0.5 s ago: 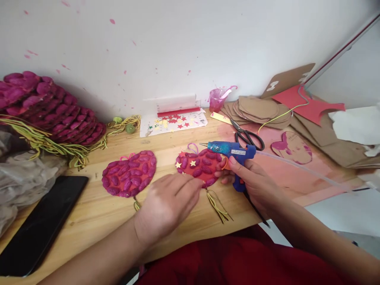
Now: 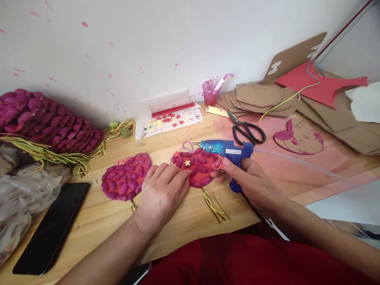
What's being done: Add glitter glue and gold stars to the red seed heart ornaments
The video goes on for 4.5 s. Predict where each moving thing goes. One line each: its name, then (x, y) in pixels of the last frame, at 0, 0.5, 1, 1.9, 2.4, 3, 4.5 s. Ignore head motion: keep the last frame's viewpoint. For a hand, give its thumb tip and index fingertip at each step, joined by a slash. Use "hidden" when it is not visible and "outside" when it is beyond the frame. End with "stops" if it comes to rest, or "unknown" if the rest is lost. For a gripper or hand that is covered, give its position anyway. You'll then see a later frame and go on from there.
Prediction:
left hand: (187, 175)/(189, 175) (187, 179)/(191, 175) (182, 175)/(186, 172) (186, 172)/(188, 174) (178, 174)/(185, 170) (180, 179)/(190, 177) (175, 183)/(192, 176)

